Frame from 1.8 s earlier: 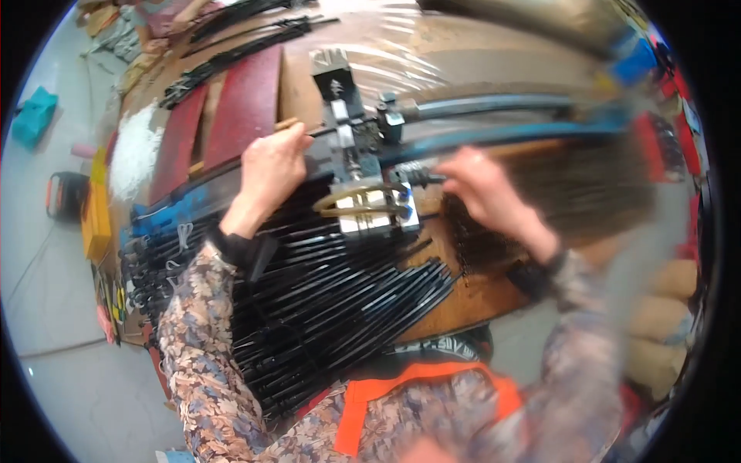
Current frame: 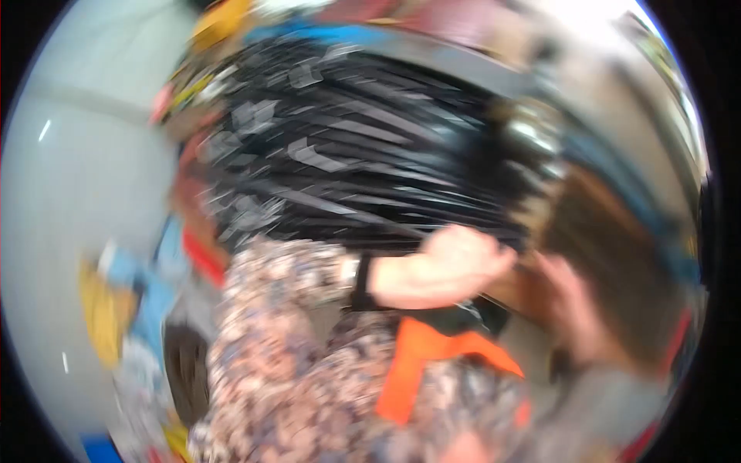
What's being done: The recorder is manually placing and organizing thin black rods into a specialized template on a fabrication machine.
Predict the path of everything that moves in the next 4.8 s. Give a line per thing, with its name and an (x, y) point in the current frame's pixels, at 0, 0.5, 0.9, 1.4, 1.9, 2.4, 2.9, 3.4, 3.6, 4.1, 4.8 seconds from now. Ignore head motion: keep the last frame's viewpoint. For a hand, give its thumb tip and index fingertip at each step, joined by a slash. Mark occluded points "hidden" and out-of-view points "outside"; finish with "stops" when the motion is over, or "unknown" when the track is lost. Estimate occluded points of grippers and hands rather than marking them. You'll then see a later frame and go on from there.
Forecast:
black rod with white cord loop: (376, 220) (525, 151) (494, 161) (530, 116) (456, 150) (324, 4) (303, 48) (398, 53) (395, 56) (407, 57) (432, 61)
long thin coil spring: hidden (606, 307) (601, 282) (635, 294) (592, 266) (608, 37) (495, 25) hidden hidden hidden hidden
left hand: (488, 268)/(498, 257) (535, 184)/(564, 192) (538, 201)/(548, 198) (538, 156)/(563, 152) (468, 174)/(486, 167) (343, 5)/outside (338, 46)/(343, 33) (479, 84)/(489, 79) (478, 92)/(491, 87) (471, 88)/(470, 85) (471, 73)/(472, 72)
right hand: (551, 286)/(539, 254) (576, 255)/(610, 233) (595, 264)/(609, 250) (590, 215)/(627, 184) (528, 222)/(552, 194) (522, 92)/(518, 87) (518, 97)/(515, 92) (632, 206)/(632, 204) (629, 204)/(630, 203) (573, 207)/(578, 192) (544, 196)/(553, 192)

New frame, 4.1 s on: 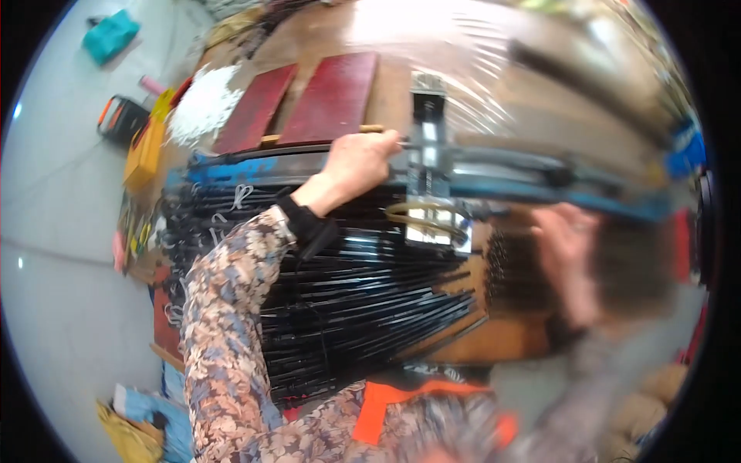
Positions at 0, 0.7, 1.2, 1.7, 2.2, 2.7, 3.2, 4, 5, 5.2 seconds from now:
black rod with white cord loop: (318, 147) (343, 143) hidden hidden hidden hidden hidden hidden hidden hidden
black rod with white cord loop: hidden hidden hidden (350, 382) (357, 356) (427, 268) (371, 286) (203, 243) (316, 196) (324, 192)
long thin coil spring: hidden hidden hidden hidden hidden (590, 317) (590, 301) (435, 80) hidden hidden
left hand: (394, 152)/(393, 148) (388, 137)/(389, 136) (386, 292)/(381, 287) (421, 362)/(420, 355) (419, 352)/(435, 341) (444, 279)/(476, 271) (403, 288)/(439, 276) (223, 237)/(220, 224) (418, 219)/(412, 217) (420, 219)/(412, 212)
right hand: (544, 229)/(544, 213) (509, 231)/(517, 222) (493, 355)/(483, 339) (496, 304)/(491, 296) (477, 337)/(483, 316) (531, 282)/(572, 255) (534, 290)/(550, 275) (445, 210)/(446, 204) (621, 258)/(623, 255) (616, 265)/(618, 253)

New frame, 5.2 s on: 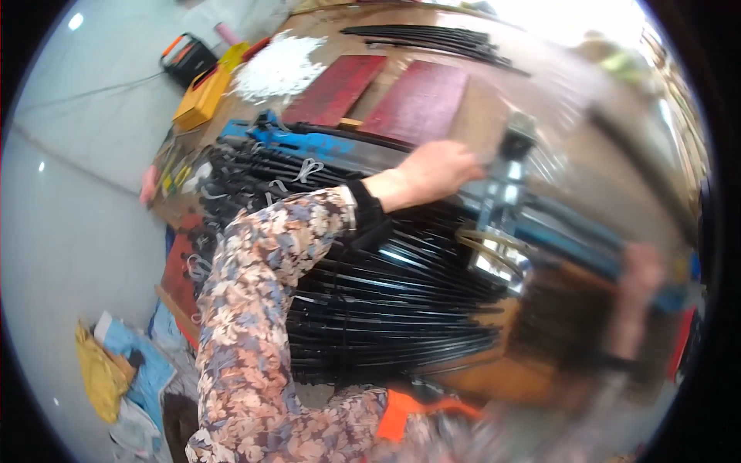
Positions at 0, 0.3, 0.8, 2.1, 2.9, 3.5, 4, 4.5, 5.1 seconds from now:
black rod with white cord loop: (388, 140) (398, 144) (407, 152) hidden hidden hidden hidden hidden hidden
black rod with white cord loop: hidden hidden hidden (390, 363) (391, 366) (405, 350) (506, 276) (543, 260) (545, 252)
long thin coil spring: hidden hidden hidden hidden hidden hidden (589, 361) (607, 367) (604, 363)
left hand: (472, 176)/(464, 172) (464, 165)/(453, 162) (459, 163)/(455, 164) (419, 360)/(423, 352) (418, 365)/(426, 353) (442, 367)/(457, 353) (509, 302)/(523, 300) (543, 283)/(562, 276) (545, 267)/(573, 270)
right hand: (627, 254)/(629, 241) (561, 286)/(566, 272) (540, 265)/(544, 251) (502, 346)/(503, 332) (502, 345)/(504, 332) (497, 363)/(498, 347) (552, 334)/(584, 317) (586, 324)/(611, 311) (582, 327)/(601, 315)

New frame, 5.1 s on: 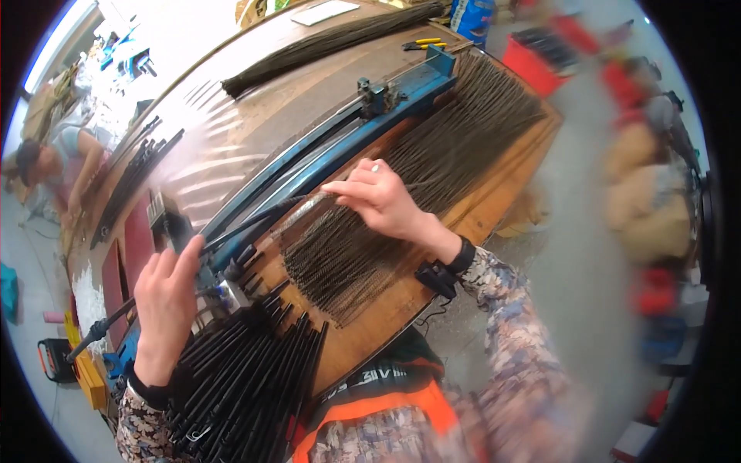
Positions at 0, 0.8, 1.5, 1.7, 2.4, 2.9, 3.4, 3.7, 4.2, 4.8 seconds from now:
black rod with white cord loop: (168, 273) (77, 370) (109, 374) (129, 333) (149, 311) (153, 307) (159, 292) (128, 305) hidden hidden
long thin coil spring: (405, 188) (140, 122) (201, 189) hidden hidden hidden hidden hidden hidden hidden
left hand: (197, 268)/(209, 239) (74, 360)/(65, 346) (119, 355)/(110, 345) (162, 304)/(160, 295) (205, 266)/(203, 262) (196, 269)/(192, 273) (184, 265)/(179, 265) (167, 309)/(164, 306) (295, 394)/(287, 394) (342, 380)/(340, 379)
right hand: (331, 214)/(317, 189) (187, 249)/(183, 243) (265, 184)/(256, 187) (388, 117)/(384, 117) (419, 122)/(413, 115) (343, 253)/(323, 244) (349, 275)/(359, 255) (397, 315)/(404, 302) (379, 316)/(379, 307) (401, 340)/(371, 333)

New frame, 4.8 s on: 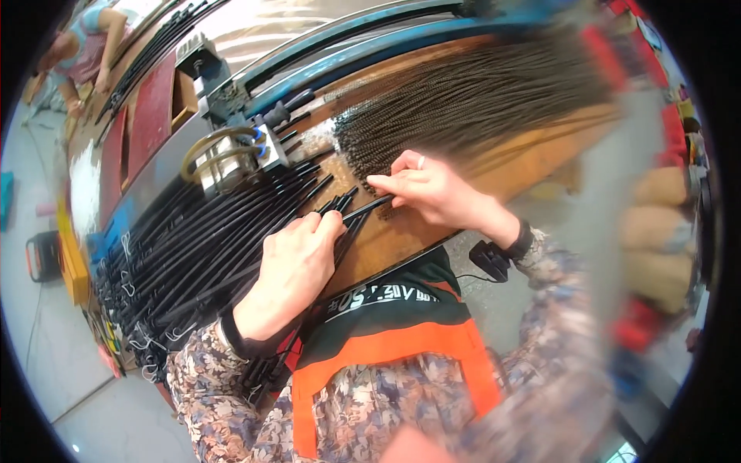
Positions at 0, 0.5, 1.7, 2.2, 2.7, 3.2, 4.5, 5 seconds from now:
black rod with white cord loop: (261, 265) (262, 238) (279, 222) (274, 214) (309, 314) stops
black rod with white cord loop: hidden hidden (320, 288) (320, 288) (307, 315) (311, 340) (259, 221) (266, 270)
long thin coil spring: hidden hidden hidden hidden hidden hidden (557, 164) (530, 167)
left hand: (334, 232)/(332, 229) (340, 213)/(333, 212) (346, 206)/(350, 188) (347, 188)/(346, 173) (338, 276)/(332, 272) (362, 281)/(357, 267) (307, 205)/(330, 181) (277, 248)/(306, 217)
right hand: (400, 198)/(372, 179) (395, 196)/(370, 161) (414, 186)/(403, 168) (406, 180)/(400, 146) (401, 205)/(384, 199) (411, 200)/(388, 201) (466, 187)/(481, 139) (436, 171)/(432, 145)

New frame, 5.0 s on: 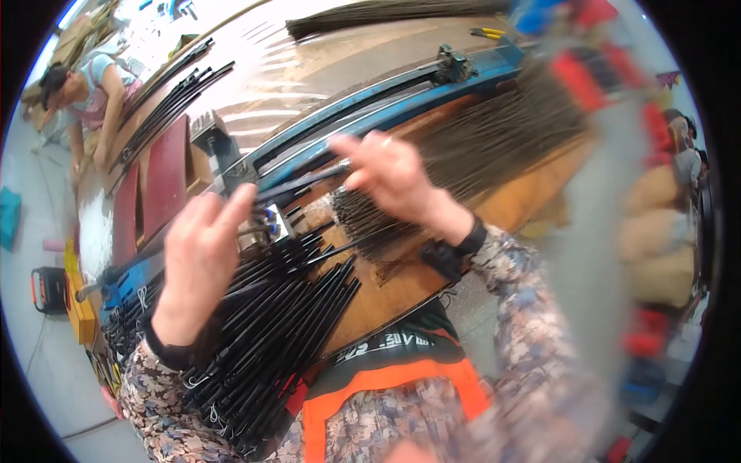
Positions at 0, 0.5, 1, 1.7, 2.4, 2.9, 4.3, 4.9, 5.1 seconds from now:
black rod with white cord loop: (203, 222) (52, 272) (98, 264) (169, 201) (173, 199) (181, 183) hidden hidden hidden
long thin coil spring: (440, 145) (231, 0) (233, 57) hidden hidden hidden hidden hidden hidden
left hand: (217, 216)/(235, 189) (61, 260)/(53, 237) (116, 246)/(106, 223) (248, 167)/(250, 161) (234, 167)/(227, 171) (220, 158)/(217, 158) (312, 330)/(313, 303) (312, 335)/(315, 304) (320, 336)/(317, 307)
right hand: (355, 165)/(338, 139) (230, 133)/(225, 124) (303, 108)/(298, 106) (498, 84)/(498, 81) (405, 177)/(395, 157) (409, 201)/(417, 184) (437, 284)/(435, 268) (395, 278)/(386, 264) (394, 271)/(399, 266)

